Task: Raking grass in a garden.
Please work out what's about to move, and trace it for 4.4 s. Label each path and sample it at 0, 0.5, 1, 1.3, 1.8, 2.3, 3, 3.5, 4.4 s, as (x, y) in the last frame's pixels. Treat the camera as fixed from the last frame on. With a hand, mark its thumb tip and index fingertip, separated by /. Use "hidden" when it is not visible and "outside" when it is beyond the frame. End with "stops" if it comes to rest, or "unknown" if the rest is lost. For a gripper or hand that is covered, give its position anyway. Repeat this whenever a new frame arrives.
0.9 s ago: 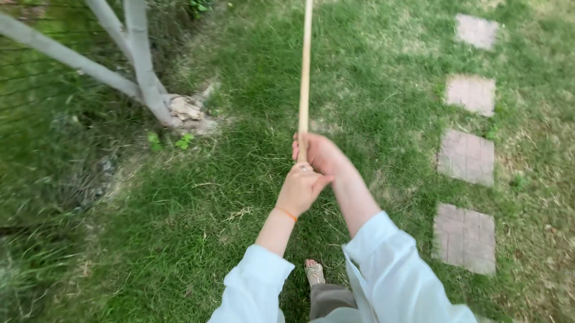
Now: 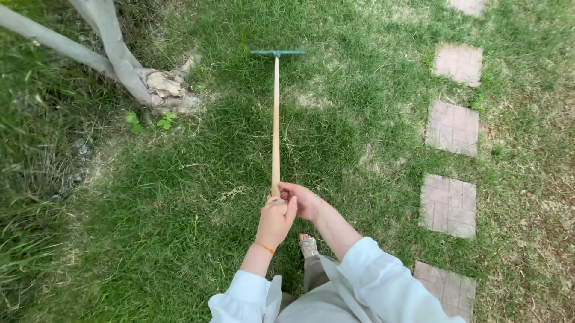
wooden-handled rake with teal head: (276, 126) (262, 145) (256, 162) (253, 160) (255, 156) (248, 160) (250, 180) (268, 162) (352, 126)
left hand: (294, 200)/(291, 214) (289, 224)/(287, 234) (294, 231)/(291, 244) (294, 229)/(291, 242) (301, 246)/(288, 266) (288, 251)/(274, 271) (293, 287)/(277, 310) (322, 299)/(292, 321) (350, 208)/(331, 217)
right hand: (279, 183)/(273, 190) (280, 198)/(271, 207) (284, 211)/(280, 211) (288, 204)/(278, 208) (269, 171)/(263, 182) (260, 190)/(261, 199) (262, 193)/(263, 202) (282, 146)/(278, 161) (331, 160)/(328, 164)

